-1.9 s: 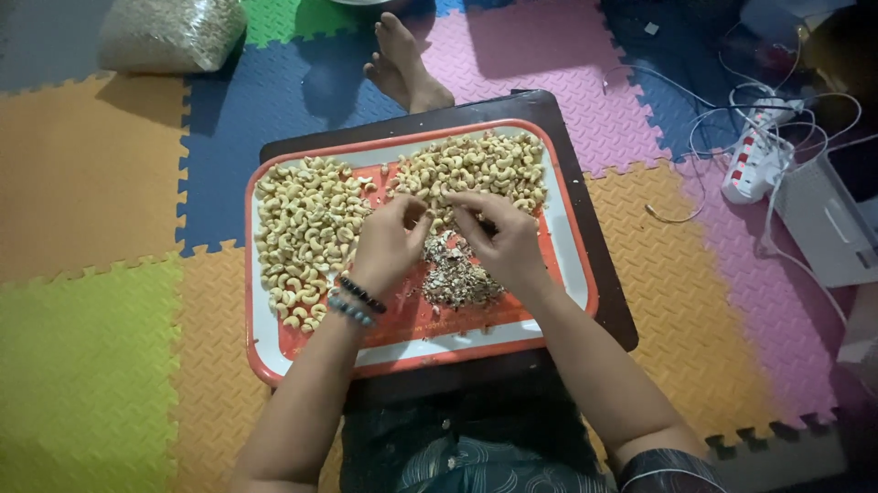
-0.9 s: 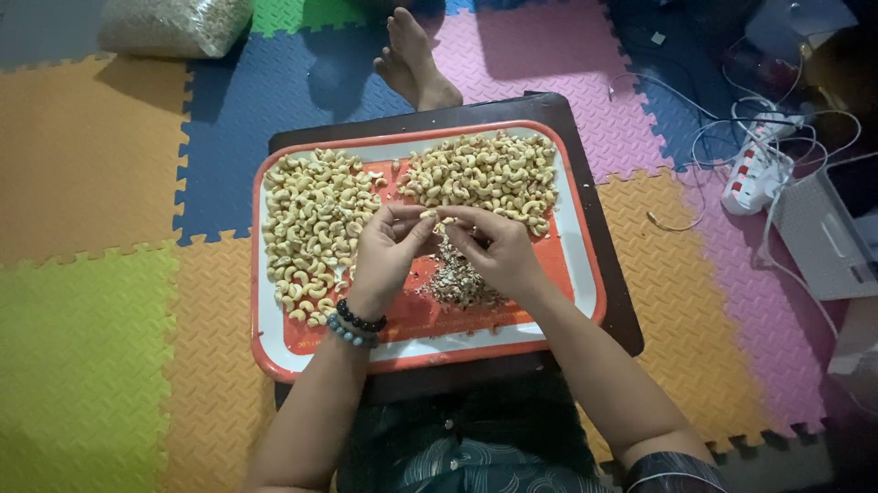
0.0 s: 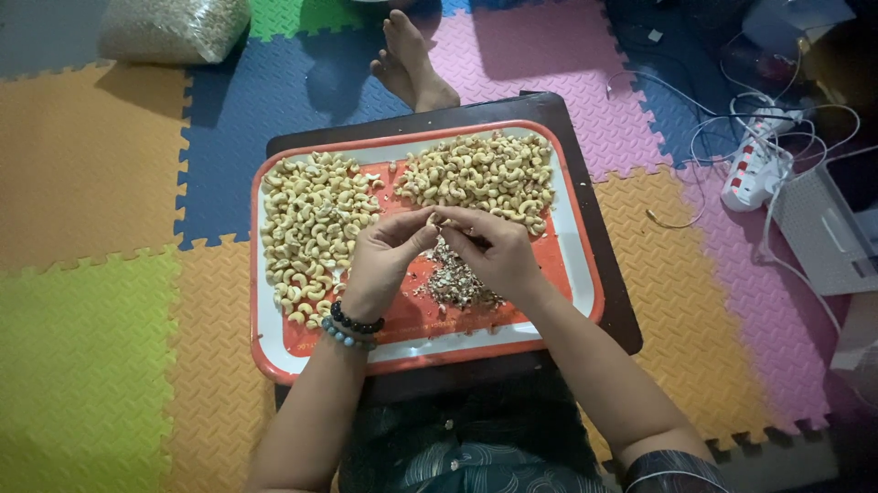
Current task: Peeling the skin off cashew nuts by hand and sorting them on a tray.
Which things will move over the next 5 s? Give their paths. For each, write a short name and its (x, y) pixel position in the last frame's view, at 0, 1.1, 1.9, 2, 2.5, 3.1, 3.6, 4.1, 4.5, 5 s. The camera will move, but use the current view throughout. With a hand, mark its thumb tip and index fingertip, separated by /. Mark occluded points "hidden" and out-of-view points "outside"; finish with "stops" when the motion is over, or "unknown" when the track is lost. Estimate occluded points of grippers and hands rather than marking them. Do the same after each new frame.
small dark-handled peeling knife: (476, 240) (542, 263) (543, 261) (481, 235) (475, 234) (542, 258) (542, 258) (543, 262) (478, 236) (543, 257)
right hand: (445, 232)/(437, 209) (450, 218)/(437, 211) (456, 221)/(436, 212) (457, 211)/(441, 203) (448, 224)/(441, 211) (446, 228)/(434, 215) (445, 231)/(435, 223) (449, 226)/(436, 220) (449, 223)/(438, 213) (445, 232)/(433, 221)

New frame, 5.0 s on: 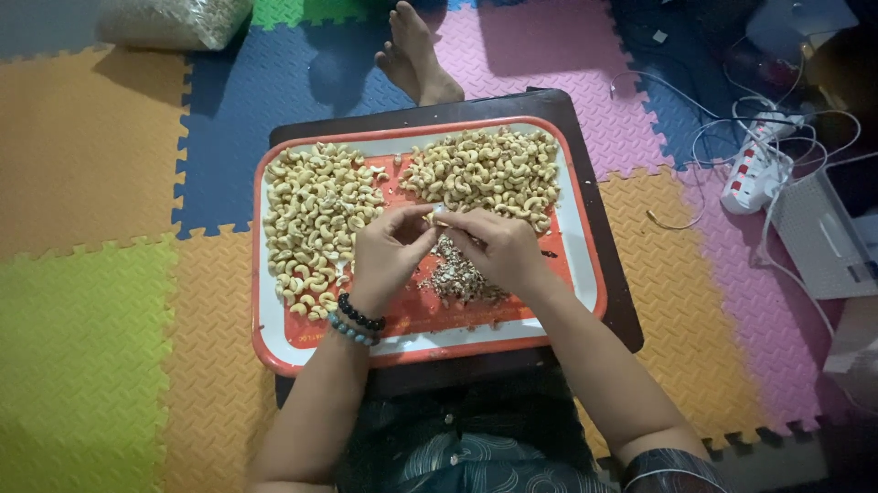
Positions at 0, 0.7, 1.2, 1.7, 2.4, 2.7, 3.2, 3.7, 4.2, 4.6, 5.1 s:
small dark-handled peeling knife: (547, 253) (549, 252) (548, 253) (547, 252) (569, 257) (568, 255) (553, 258) (544, 257) stops
cashew nut: hidden hidden hidden hidden (449, 213) (451, 212) (437, 217) stops
left hand: (442, 232)/(433, 209) (441, 231)/(434, 212) (440, 236)/(437, 211) (435, 239)/(436, 212) (441, 218)/(447, 208) (455, 213)/(451, 206) (426, 216)/(433, 200) stops
right hand: (450, 227)/(437, 216) (450, 228)/(442, 223) (449, 225)/(437, 220) (448, 228)/(439, 225) (489, 188)/(475, 177) (485, 193)/(475, 182) (459, 215)/(448, 206) (445, 224)/(436, 209) (447, 227)/(433, 214) (447, 222)/(435, 209) (447, 217)/(438, 204)

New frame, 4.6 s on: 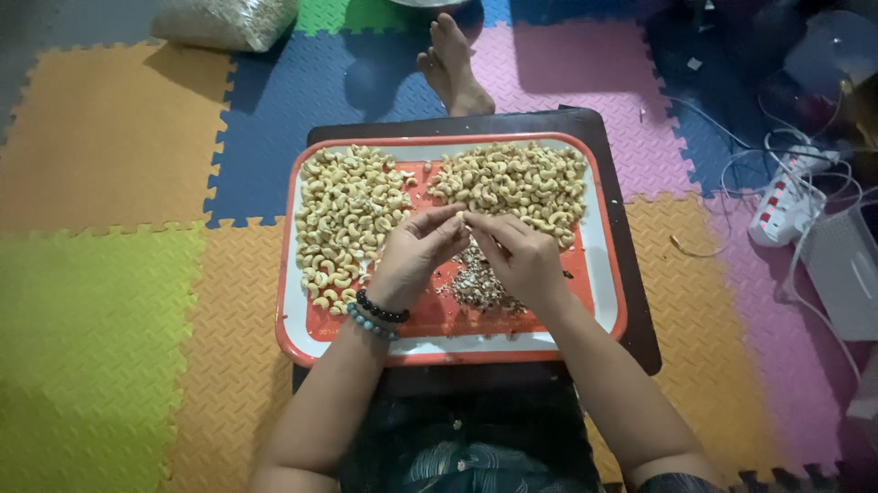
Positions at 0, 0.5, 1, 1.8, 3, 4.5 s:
left hand: (455, 221)/(456, 209) (453, 221)/(457, 206) (451, 220)/(456, 207) (456, 221)/(459, 212) (455, 225)/(460, 215) (430, 195)/(427, 191)
right hand: (476, 229)/(465, 216) (476, 224)/(469, 211) (480, 226)/(470, 213) (481, 224)/(471, 213) (480, 226)/(473, 215) (499, 211)/(491, 201)

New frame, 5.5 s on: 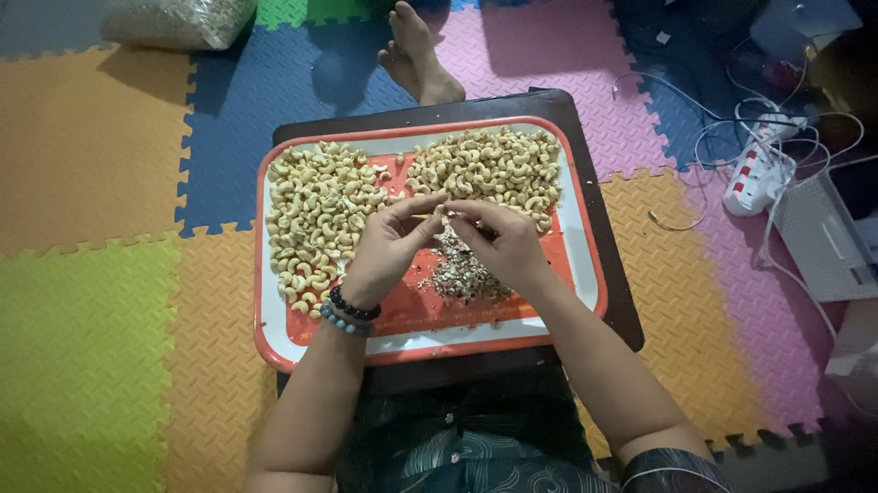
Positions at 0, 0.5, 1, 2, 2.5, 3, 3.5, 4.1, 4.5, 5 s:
small dark-handled peeling knife: (483, 230) (484, 232) (549, 255) (487, 232) (481, 234) (485, 230) (484, 232) (485, 232) (483, 232) (553, 255)

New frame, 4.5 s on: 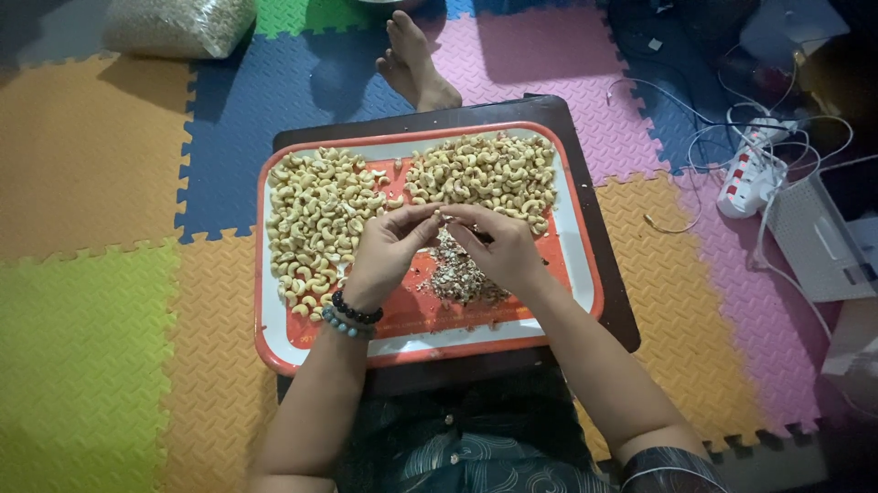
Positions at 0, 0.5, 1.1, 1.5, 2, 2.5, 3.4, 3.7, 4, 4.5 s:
small dark-handled peeling knife: (480, 234) (548, 256) (478, 237) (544, 257) (481, 236) (485, 232) (480, 234) (477, 233) (476, 236) (548, 261)
left hand: (436, 218)/(439, 204) (432, 216)/(438, 212) (432, 215)/(439, 206) (431, 216)/(437, 210) (429, 216)/(436, 204) (432, 215)/(436, 208) (435, 219)/(427, 211) (434, 222)/(431, 211) (432, 219)/(430, 208) (422, 229)/(421, 222)

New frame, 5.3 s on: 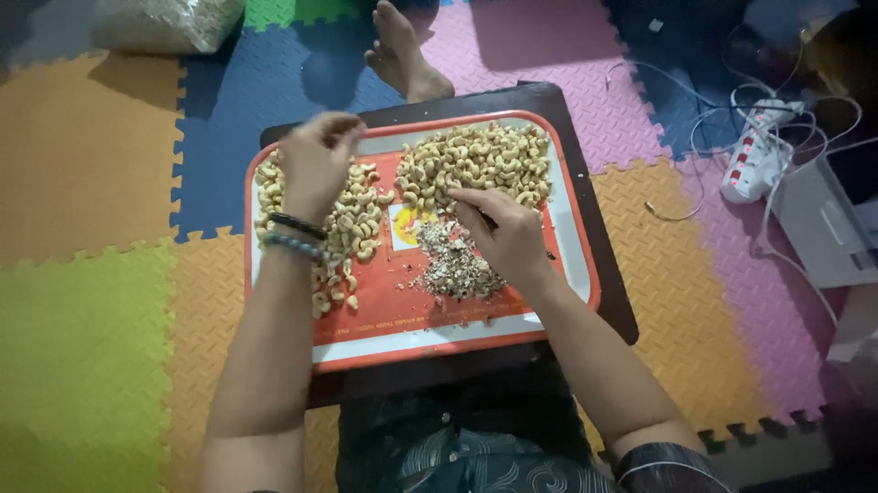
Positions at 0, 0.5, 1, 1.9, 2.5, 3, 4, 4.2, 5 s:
small dark-handled peeling knife: (550, 256) (550, 259) (480, 227) (475, 231) (540, 258) (475, 232) stops
cashew nut: hidden (401, 156) (434, 198) (430, 206) (431, 212) stops
left hand: (357, 135)/(359, 123) (388, 164)/(394, 154) (429, 208)/(430, 185) (430, 212)/(423, 203) (432, 221)/(424, 213) (428, 225)/(423, 215) stops
right hand: (461, 200)/(450, 191) (463, 204)/(452, 194) (453, 213)/(445, 192) (445, 217)/(435, 201) (446, 215)/(434, 206) stops

